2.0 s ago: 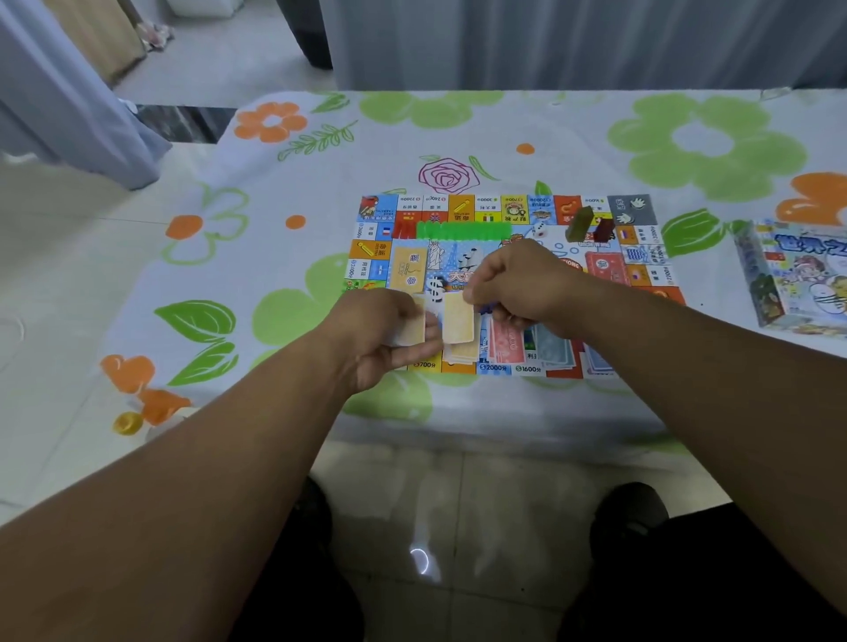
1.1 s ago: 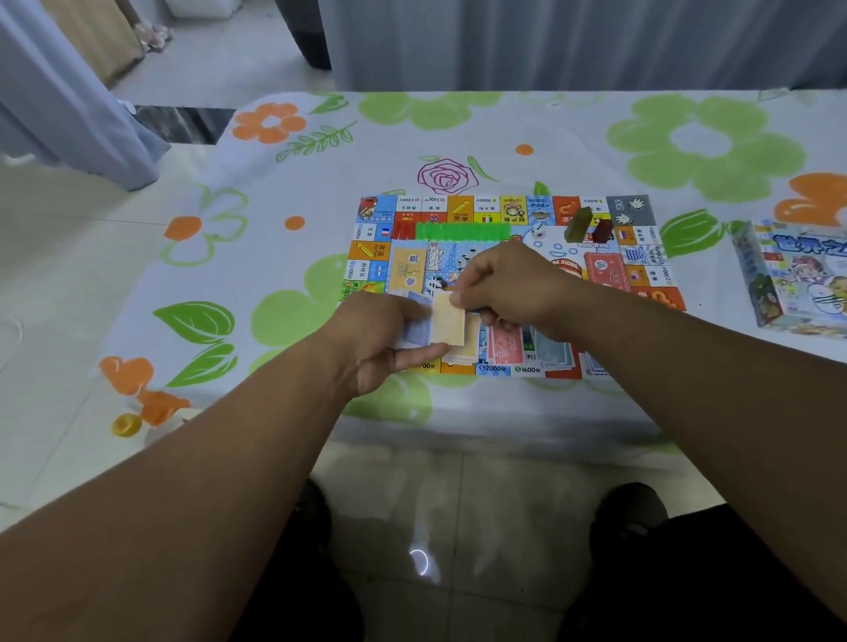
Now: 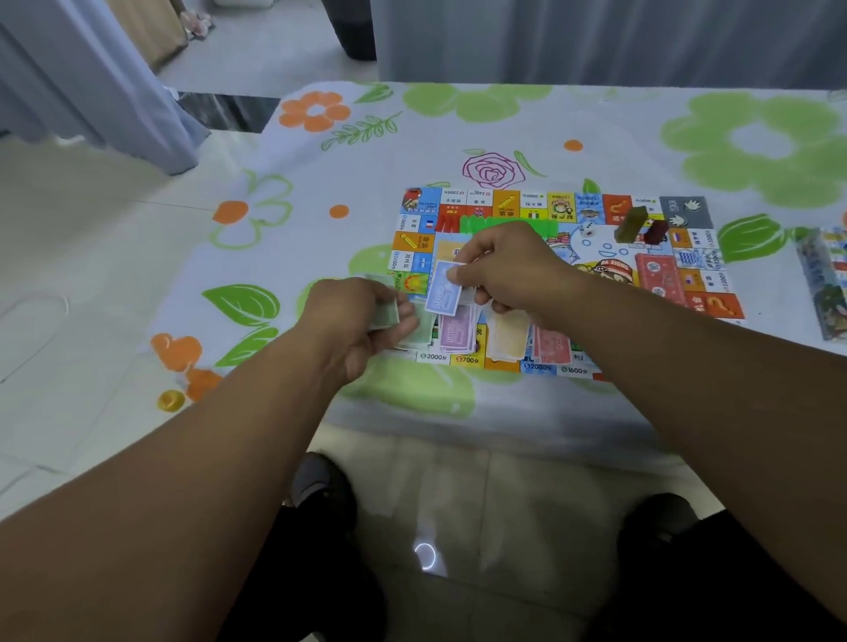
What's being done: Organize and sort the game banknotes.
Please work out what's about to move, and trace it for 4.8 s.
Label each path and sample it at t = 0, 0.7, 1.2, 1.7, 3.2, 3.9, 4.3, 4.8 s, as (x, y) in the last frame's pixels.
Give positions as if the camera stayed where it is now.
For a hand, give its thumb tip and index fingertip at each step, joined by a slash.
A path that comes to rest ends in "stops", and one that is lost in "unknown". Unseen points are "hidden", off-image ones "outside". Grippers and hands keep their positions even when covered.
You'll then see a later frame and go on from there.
stack of mixed game banknotes: (384, 307) (381, 305) (460, 299) (542, 305) (452, 283) (375, 296) (402, 297) (433, 312)
blue game banknote: (445, 289) (434, 298) (521, 305) (611, 323) (648, 363) stops
green game banknote: (385, 308) (382, 305) (462, 299) (547, 305) (524, 306) (414, 327) stops
yellow game banknote: hidden hidden hidden hidden (459, 281) (375, 294) (409, 296) (491, 308)
left hand: (393, 301)/(399, 300) (388, 293)/(398, 289) (467, 296)/(474, 289) (555, 302)/(556, 294) (459, 283)/(470, 274) (377, 296)/(393, 283) (405, 304)/(414, 286) (439, 307)/(451, 300)
right hand: (452, 277)/(461, 270) (439, 282)/(449, 282) (523, 286)/(532, 285) (614, 302)/(618, 306) (537, 290)/(539, 290) (422, 305)/(431, 301) (431, 261)/(435, 280) (502, 291)/(506, 297)

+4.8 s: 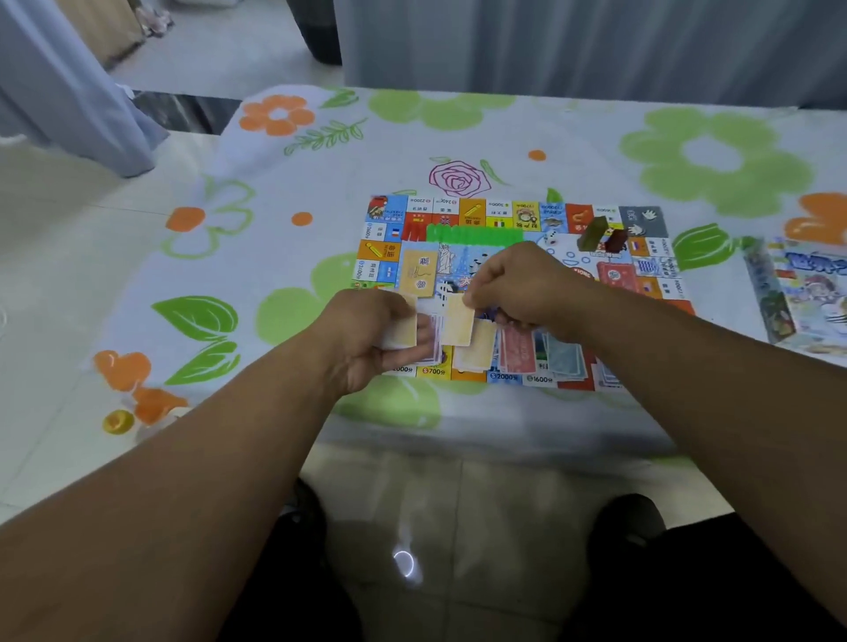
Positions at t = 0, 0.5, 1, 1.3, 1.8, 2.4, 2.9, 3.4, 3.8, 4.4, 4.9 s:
stack of mixed game banknotes: (400, 323) (421, 325) (423, 325) (414, 324) (429, 321) (431, 314) (474, 313) (533, 323) (554, 326) (550, 328) (544, 326)
yellow game banknote: (458, 319) (476, 345) (476, 345) hidden hidden hidden hidden hidden hidden hidden hidden
yellow game banknote: (401, 323) (432, 323) (454, 326) (472, 333) (478, 351) (478, 351) (478, 351) hidden hidden hidden hidden
blue game banknote: hidden hidden (425, 322) (416, 324) (435, 319) (462, 312) (546, 325) (627, 355) (627, 355) (627, 355) hidden
blue game banknote: hidden hidden hidden hidden hidden (434, 313) (478, 312) (540, 323) (563, 327) (608, 322) (615, 364)
left hand: (406, 318)/(419, 310) (429, 331)/(442, 308) (447, 331)/(446, 309) (426, 319)/(431, 313) (423, 330)/(442, 311) (448, 321)/(451, 299) (485, 316)/(490, 311) (546, 326)/(552, 322) (556, 335)/(568, 321) (567, 334)/(571, 326) (550, 332)/(560, 323)
right hand: (469, 301)/(474, 307) (465, 299)/(473, 310) (466, 308)/(467, 311) (480, 313)/(485, 318) (479, 296)/(481, 303) (469, 295)/(474, 294) (547, 304)/(551, 304) (624, 330)/(626, 324) (618, 322)/(617, 318) (619, 314)/(629, 313) (632, 329)/(634, 322)

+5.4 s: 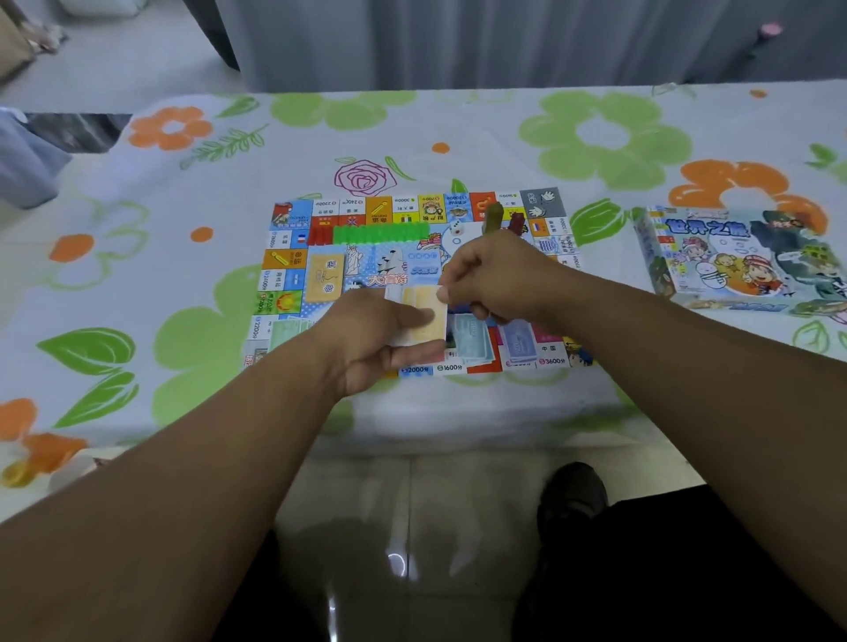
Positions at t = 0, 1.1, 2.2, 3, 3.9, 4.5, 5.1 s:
stack of mixed game banknotes: (412, 315) (338, 320) (332, 322) (345, 307) (222, 326) (278, 323) (390, 315)
yellow game banknote: (429, 314) (383, 343) hidden hidden hidden hidden hidden
yellow game banknote: hidden (355, 318) (385, 347) (385, 347) (385, 347) (385, 347) hidden
green game banknote: hidden hidden (342, 321) (425, 307) (273, 343) hidden hidden
blue game banknote: hidden hidden hidden (344, 307) (219, 325) (283, 321) (440, 308)
left hand: (433, 321)/(435, 304) (351, 326)/(354, 300) (352, 327)/(356, 305) (357, 301)/(365, 296) (212, 317)/(242, 304) (288, 323)/(293, 307) (402, 314)/(409, 309)
right hand: (442, 297)/(447, 295) (368, 294)/(376, 300) (354, 301)/(364, 305) (435, 289)/(441, 288) (289, 319)/(298, 317) (284, 285)/(301, 293) (453, 287)/(455, 289)

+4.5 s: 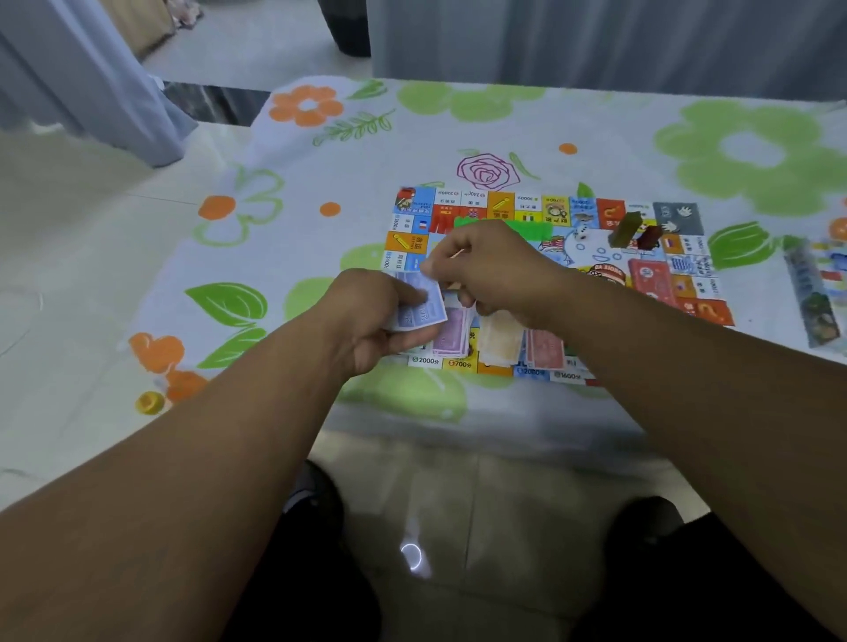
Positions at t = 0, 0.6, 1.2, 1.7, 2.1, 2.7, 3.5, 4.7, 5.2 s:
stack of mixed game banknotes: (412, 303) (520, 313) (584, 329) (593, 330) (584, 331) (595, 332) (587, 334) stops
blue game banknote: (422, 302) (580, 313) (661, 348) (664, 354) hidden hidden hidden hidden hidden
blue game banknote: hidden (525, 313) (596, 329) (626, 331) (657, 346) (659, 354) hidden hidden hidden
blue game banknote: hidden hidden hidden hidden (583, 330) (609, 333) (648, 354) hidden hidden
blue game banknote: hidden hidden hidden hidden hidden hidden (588, 334) (659, 356) (659, 356)
blue game banknote: hidden hidden hidden hidden hidden hidden hidden (591, 331) (630, 330)
left hand: (424, 305)/(425, 290) (535, 314)/(539, 309) (583, 329)/(599, 318) (615, 335)/(614, 318) (596, 327)/(600, 320) (613, 342)/(614, 321) (593, 334)/(606, 325) (592, 334)/(607, 324) (617, 337)/(614, 322)
right hand: (426, 267)/(438, 277) (592, 294)/(594, 296) (669, 330)/(677, 330) (631, 307)/(640, 313) (665, 328)/(668, 328) (635, 302)/(644, 318) (668, 327)/(672, 321) (667, 323)/(674, 322) (641, 314)/(645, 311)

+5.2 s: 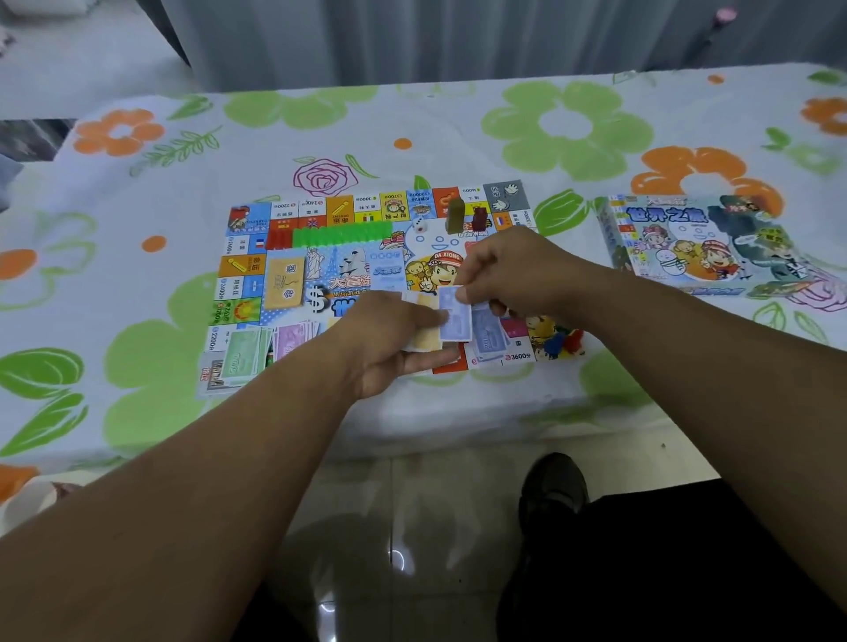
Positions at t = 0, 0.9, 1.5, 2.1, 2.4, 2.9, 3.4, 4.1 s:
stack of mixed game banknotes: (421, 322) (399, 319) (306, 311) (292, 327) (289, 330) (277, 337) (302, 327) (397, 318)
blue game banknote: (455, 314) (485, 345) (485, 345) (485, 345) (485, 345) (485, 345) (485, 345) hidden
yellow game banknote: (422, 322) (419, 316) (377, 316) (343, 348) (343, 348) hidden hidden hidden
yellow game banknote: hidden hidden (307, 310) (302, 326) (319, 327) (347, 343) (345, 359) hidden
blue game banknote: hidden hidden hidden hidden (291, 327) (281, 335) (331, 321) (472, 319)
left hand: (444, 323)/(444, 308) (421, 324)/(419, 302) (300, 309)/(321, 294) (298, 339)/(306, 306) (313, 332)/(313, 302) (272, 339)/(288, 318) (328, 329)/(328, 311) (395, 322)/(411, 306)
right hand: (461, 297)/(463, 293) (421, 294)/(429, 295) (388, 297)/(393, 299) (346, 301)/(358, 307) (319, 303)/(327, 303) (349, 311)/(355, 308) (335, 299)/(335, 299) (472, 300)/(472, 296)

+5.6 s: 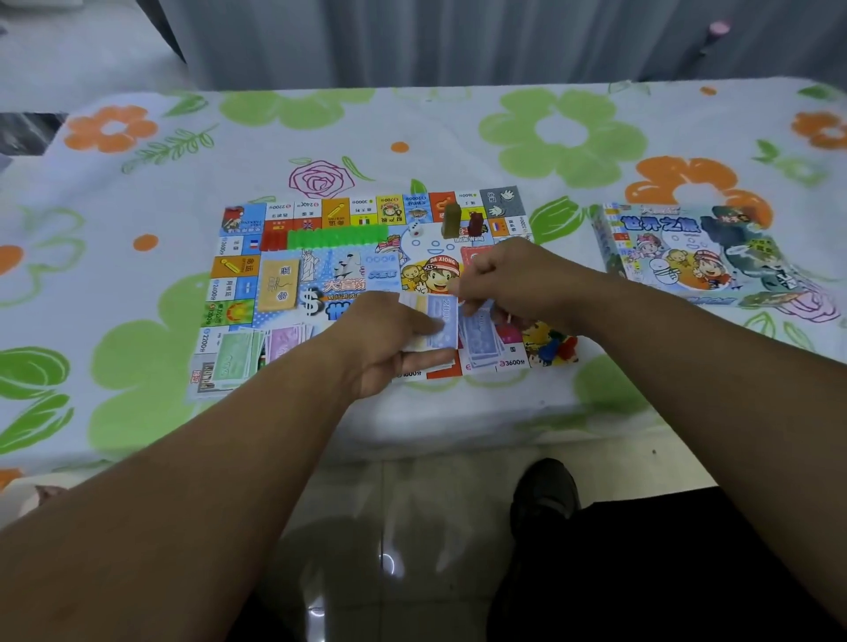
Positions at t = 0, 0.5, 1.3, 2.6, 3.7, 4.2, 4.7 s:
stack of mixed game banknotes: (420, 322) (413, 323) (350, 328) (274, 340) (272, 341) (281, 337) (237, 338)
blue game banknote: (442, 322) (478, 333) (476, 350) (476, 350) (476, 350) (476, 350) hidden
yellow game banknote: hidden (416, 323) (393, 310) (341, 356) hidden hidden hidden
yellow game banknote: hidden hidden (351, 328) (329, 326) hidden hidden hidden
yellow game banknote: hidden hidden hidden (270, 341) (333, 342) stops
green game banknote: hidden hidden hidden hidden (273, 339) (291, 334) (284, 323)
left hand: (443, 332)/(446, 313) (416, 326)/(424, 314) (361, 321)/(368, 310) (280, 330)/(292, 311) (267, 338)/(287, 316) (290, 346)/(293, 307) (249, 326)/(255, 310)
right hand: (450, 289)/(464, 302) (488, 314)/(492, 314) (406, 293)/(410, 294) (337, 308)/(341, 310) (341, 317)/(347, 317) (321, 306)/(327, 309) (290, 304)/(294, 304)

